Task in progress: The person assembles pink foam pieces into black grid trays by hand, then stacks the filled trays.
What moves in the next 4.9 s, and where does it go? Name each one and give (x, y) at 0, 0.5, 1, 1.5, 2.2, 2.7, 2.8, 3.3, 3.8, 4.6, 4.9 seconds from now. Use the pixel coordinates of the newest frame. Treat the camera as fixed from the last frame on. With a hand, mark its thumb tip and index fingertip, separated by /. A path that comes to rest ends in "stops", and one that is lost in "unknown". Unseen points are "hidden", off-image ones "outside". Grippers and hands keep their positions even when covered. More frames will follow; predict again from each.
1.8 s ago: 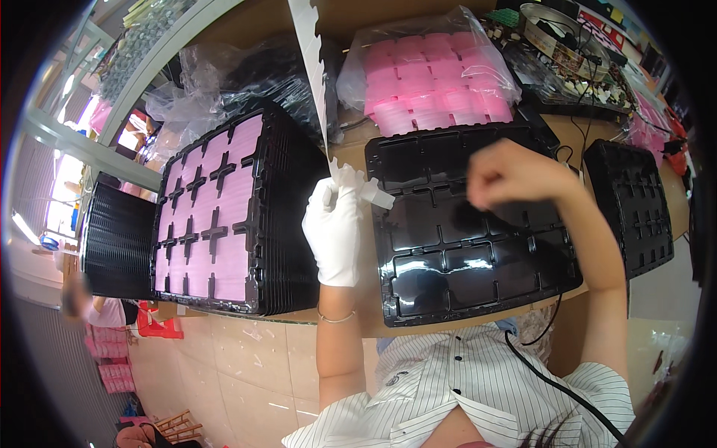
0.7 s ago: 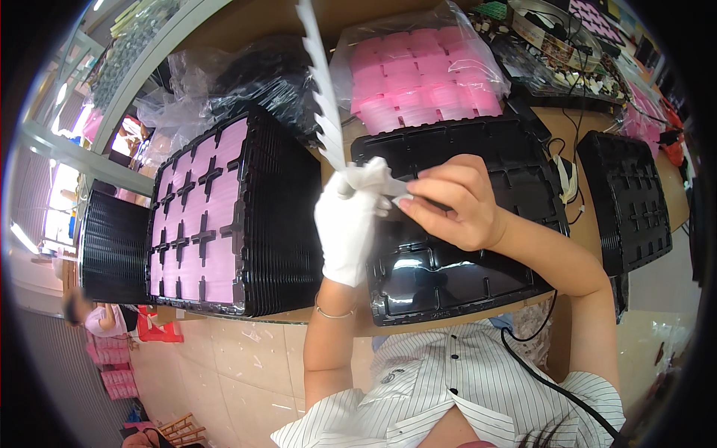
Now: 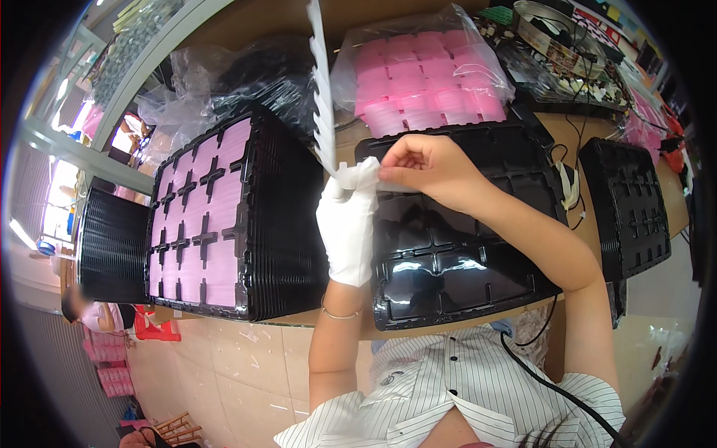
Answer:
long white notched strip of adhesive tabs: (324, 106) (370, 98) (320, 86) (362, 76) (371, 128) (334, 130) (336, 131) (343, 131) (383, 126) (379, 128) (362, 122)
small white adhesive tab: hidden hidden hidden hidden (426, 229) (414, 287) stops
left hand: (372, 166)/(372, 170) (426, 162)/(422, 156) (397, 158)/(395, 152) (429, 167)/(429, 164) (402, 181)/(400, 181) (370, 179)/(374, 180) (373, 183)/(377, 185) (389, 188)/(389, 195) (420, 201)/(420, 196) (411, 194)/(417, 186) (445, 204)/(434, 208)
right hand: (384, 176)/(386, 173) (441, 180)/(443, 172) (514, 150)/(517, 147) (443, 179)/(443, 172) (441, 225)/(440, 227) (416, 284)/(419, 271) (424, 271)/(429, 260) (454, 202)/(461, 193) (441, 224)/(446, 217) (449, 234)/(450, 224) (460, 232)/(460, 225)

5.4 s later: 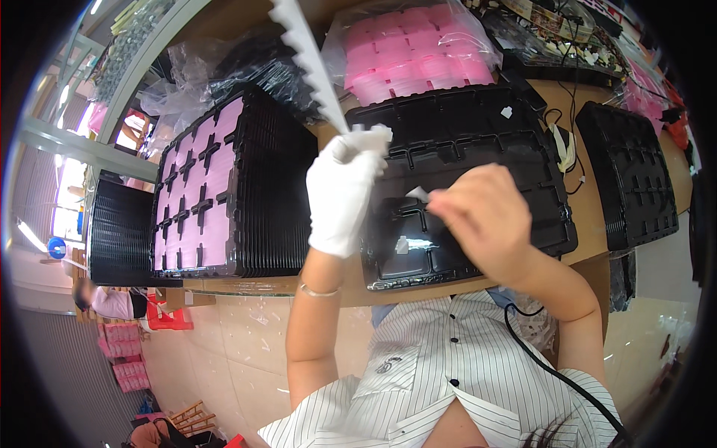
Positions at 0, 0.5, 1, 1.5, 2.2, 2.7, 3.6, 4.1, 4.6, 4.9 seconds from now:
long white notched strip of adhesive tabs: (316, 76) (535, 53) stops
short translucent backing strip: (421, 196) (438, 207) (407, 250) (451, 215) (499, 218) (542, 211) (563, 292) hidden hidden hidden
left hand: (384, 137)/(380, 137) (423, 272)/(428, 251) (441, 331)/(461, 318) (463, 337)/(466, 310) (478, 234)/(470, 249) (450, 243)/(442, 232) (354, 228)/(347, 217) (345, 134)/(345, 129) (334, 143)/(330, 135) (335, 145)/(331, 137)
right hand: (442, 209)/(446, 199) (449, 213)/(449, 202) (436, 266)/(420, 254) (451, 205)/(449, 203) (493, 227)/(482, 214) (567, 221)/(565, 201) (570, 294)/(566, 294) (541, 127)/(539, 117) (511, 120)/(507, 103) (509, 114)/(515, 114)

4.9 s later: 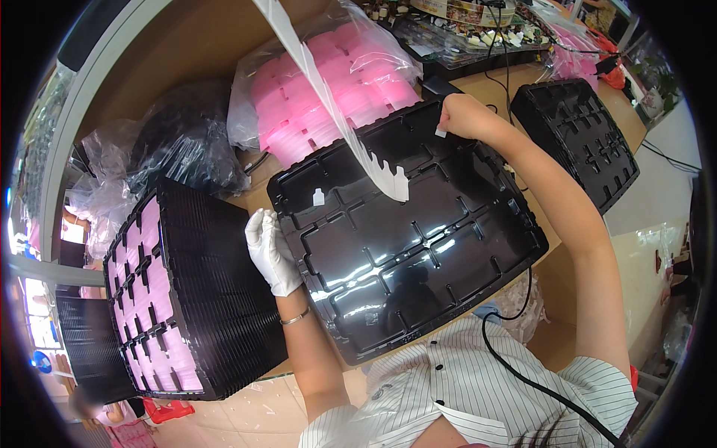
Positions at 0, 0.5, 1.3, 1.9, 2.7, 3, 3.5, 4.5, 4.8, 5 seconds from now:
left hand: (267, 218)/(261, 209) (269, 218)/(262, 209) (272, 221)/(266, 209) (277, 215)/(269, 205) (278, 216)/(268, 205) (277, 213)/(270, 202) (330, 221)/(324, 211) (399, 278)/(394, 267) (329, 269)/(315, 228) (346, 280)/(297, 227)
right hand: (442, 127)/(448, 125) (441, 124)/(448, 122) (324, 180)/(325, 174) (329, 183)/(326, 176) (326, 185)/(333, 180) (323, 193)/(327, 187) (604, 227)/(601, 232) (477, 268)/(482, 257) (588, 275)/(589, 270) (550, 271)/(550, 254)

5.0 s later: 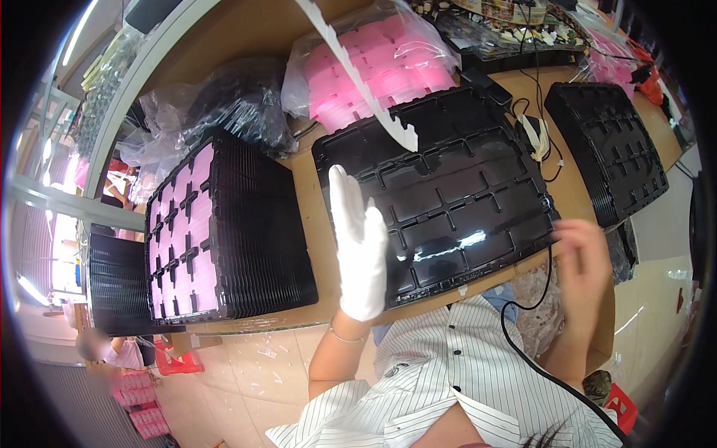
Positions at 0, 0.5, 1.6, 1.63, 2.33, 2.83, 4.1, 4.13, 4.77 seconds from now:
pink foam sheet with cross cutouts: hidden (374, 57) (375, 65) (375, 65) (418, 129) (438, 187) (441, 193) stops
left hand: (371, 213)/(338, 169) (316, 267)/(334, 193) (318, 103)/(310, 103) (316, 100)/(307, 104) (339, 163)/(336, 155) (374, 252)/(356, 229) (361, 162)/(356, 161) (366, 157)/(362, 155) (381, 222)/(367, 222)
right hand: (567, 257)/(568, 240) (370, 368)/(326, 305) (417, 22)/(400, 23) (416, 18)/(397, 18) (519, 128)/(524, 126) (541, 218)/(542, 206) (488, 119)/(486, 116) (477, 119)/(474, 115) (515, 182)/(512, 161)

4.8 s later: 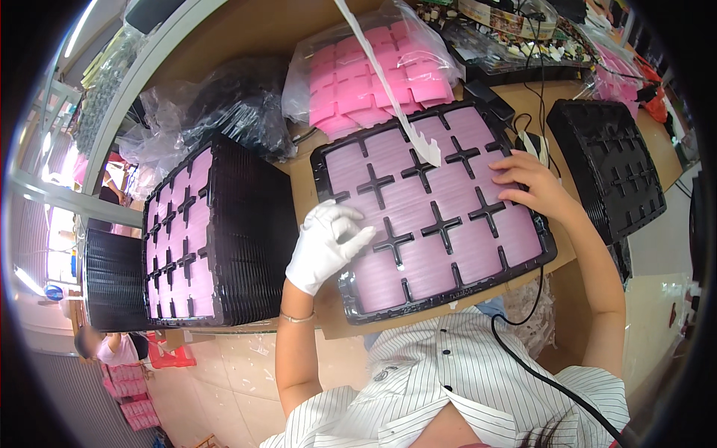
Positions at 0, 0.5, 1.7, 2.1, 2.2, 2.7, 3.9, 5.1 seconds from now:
long white notched strip of adhesive tabs: (383, 83) (383, 83) (383, 83) (383, 83) (383, 83) (327, 90) (256, 118) (320, 110)
black grid tray: (432, 206) (430, 205) (183, 244) (181, 238) stops
pink foam sheet with cross cutouts: (430, 206) (429, 204) (181, 245) (179, 238) stops
left hand: (371, 236)/(357, 235) (377, 281)/(329, 237) (144, 298)/(139, 290) (125, 288)/(115, 277) (125, 276)/(112, 260) (374, 167)/(367, 176) (287, 165)/(295, 160) (354, 178)/(358, 160)
right hand: (504, 198)/(503, 178) (529, 247)/(521, 177) (559, 205)/(553, 169) (501, 167)/(492, 132) (459, 147)/(439, 116) (395, 195)/(393, 180) (354, 177)/(371, 164) (394, 213)/(398, 211)

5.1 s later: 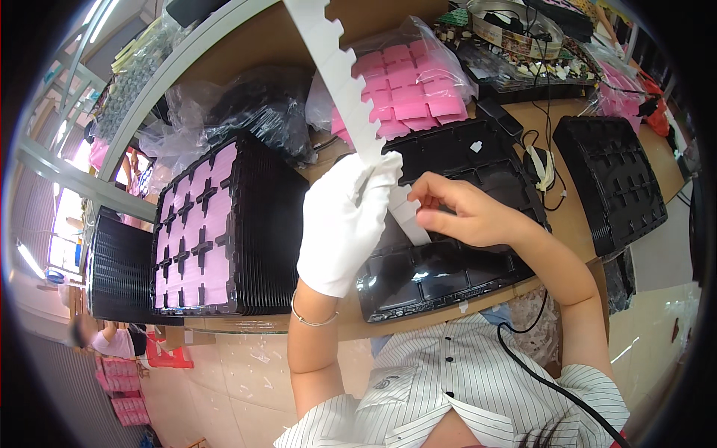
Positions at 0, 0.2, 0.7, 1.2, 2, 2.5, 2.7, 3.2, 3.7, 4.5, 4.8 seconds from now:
long white notched strip of adhesive tabs: (354, 112) (354, 120) (323, 125) (350, 146) (449, 131) stops
small white adhesive tab: hidden hidden (386, 246) (394, 277) (394, 277) (394, 277) (394, 277) (395, 278) (395, 280) (391, 184) hidden
left hand: (384, 172)/(388, 158) (386, 186)/(391, 171) (352, 167)/(359, 162) (377, 177)/(377, 187) (374, 197)/(377, 208) (377, 200)/(379, 209) (364, 199)/(368, 204) (322, 200)/(331, 197) stops
right hand: (417, 208)/(419, 208) (406, 213)/(412, 214) (391, 252)/(408, 242) (435, 260)/(443, 249) (523, 237)/(530, 232) (520, 243)/(527, 240) (526, 235)/(533, 233) (404, 276)/(395, 264) (399, 273)/(404, 267) (397, 178)/(390, 177) (368, 160)/(376, 160)

